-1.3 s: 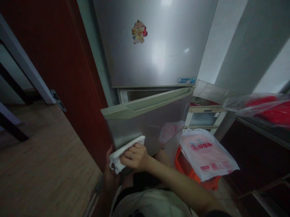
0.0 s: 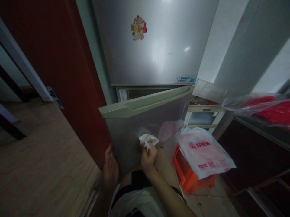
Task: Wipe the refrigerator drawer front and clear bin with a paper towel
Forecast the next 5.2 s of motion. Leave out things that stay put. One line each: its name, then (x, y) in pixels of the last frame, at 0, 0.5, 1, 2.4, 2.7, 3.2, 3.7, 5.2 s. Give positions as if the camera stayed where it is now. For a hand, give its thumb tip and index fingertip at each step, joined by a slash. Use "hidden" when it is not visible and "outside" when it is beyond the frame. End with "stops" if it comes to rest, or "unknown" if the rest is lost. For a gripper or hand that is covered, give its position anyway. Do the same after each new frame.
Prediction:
white paper towel: (148, 140) (140, 158) (177, 124) (144, 155) (172, 134) (165, 128) (133, 139) (125, 129)
right hand: (144, 146)/(140, 149) (139, 159)/(141, 160) (176, 125)/(172, 127) (143, 158)/(144, 159) (169, 138)/(170, 141) (164, 130)/(159, 133) (131, 142)/(133, 145) (127, 130)/(133, 134)

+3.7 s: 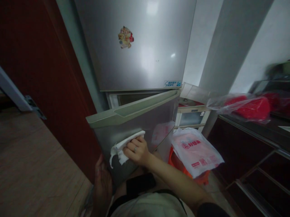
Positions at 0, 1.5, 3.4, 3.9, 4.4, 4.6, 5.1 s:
white paper towel: (125, 145) (116, 136) (116, 146) (175, 107) (174, 115) (162, 124) (144, 136)
right hand: (123, 149)/(125, 151) (118, 136)/(124, 140) (119, 149)/(120, 152) (177, 106)/(173, 109) (173, 113)/(170, 117) (162, 125)/(159, 132) (140, 145)/(140, 141)

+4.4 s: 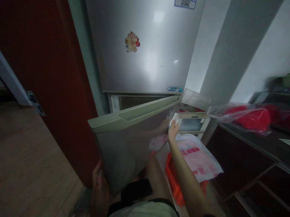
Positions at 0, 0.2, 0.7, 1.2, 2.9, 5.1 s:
white paper towel: (175, 120) (162, 129) (144, 140) (161, 138) (110, 177) (156, 143)
left hand: (100, 170)/(102, 160) (99, 170)/(101, 159) (97, 168)/(101, 159) (99, 170)/(101, 160) (96, 171)/(101, 159) (89, 164)/(100, 154)
right hand: (173, 118)/(170, 122) (162, 130)/(159, 136) (139, 149)/(139, 144) (172, 144)/(167, 145) (116, 175)/(117, 181) (155, 145)/(153, 142)

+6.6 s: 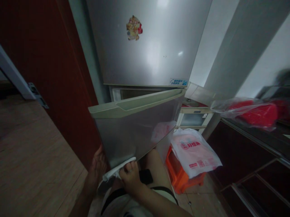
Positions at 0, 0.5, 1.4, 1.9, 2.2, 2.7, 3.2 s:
white paper towel: (116, 172) (133, 159) (157, 149) (163, 154) (175, 158) (189, 163) (193, 145)
silver refrigerator compartment door: (138, 128) (139, 127) (141, 122) (143, 114) (145, 110) (144, 108) (144, 107)
left hand: (96, 155)/(103, 149) (103, 154)/(102, 144) (113, 145)/(100, 135) (111, 127)/(100, 120) (110, 118)/(104, 112) (114, 112)/(107, 106) (114, 112)/(106, 106)
right hand: (117, 173)/(118, 171) (134, 166)/(130, 162) (161, 149)/(160, 145) (170, 151)/(166, 150) unknown

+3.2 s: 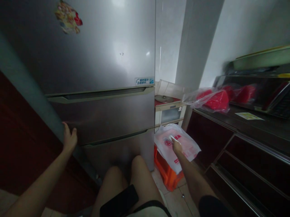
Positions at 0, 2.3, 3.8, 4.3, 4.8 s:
white paper towel: (174, 140) (172, 146) stops
left hand: (77, 128)/(64, 123) (128, 187)/(133, 182) (129, 187)/(134, 181) (130, 187)/(135, 176) (130, 186)/(134, 177)
right hand: (170, 142)/(172, 140) (126, 185)/(123, 187) (129, 180)/(127, 182) (122, 179)/(123, 177) (127, 181)/(124, 182)

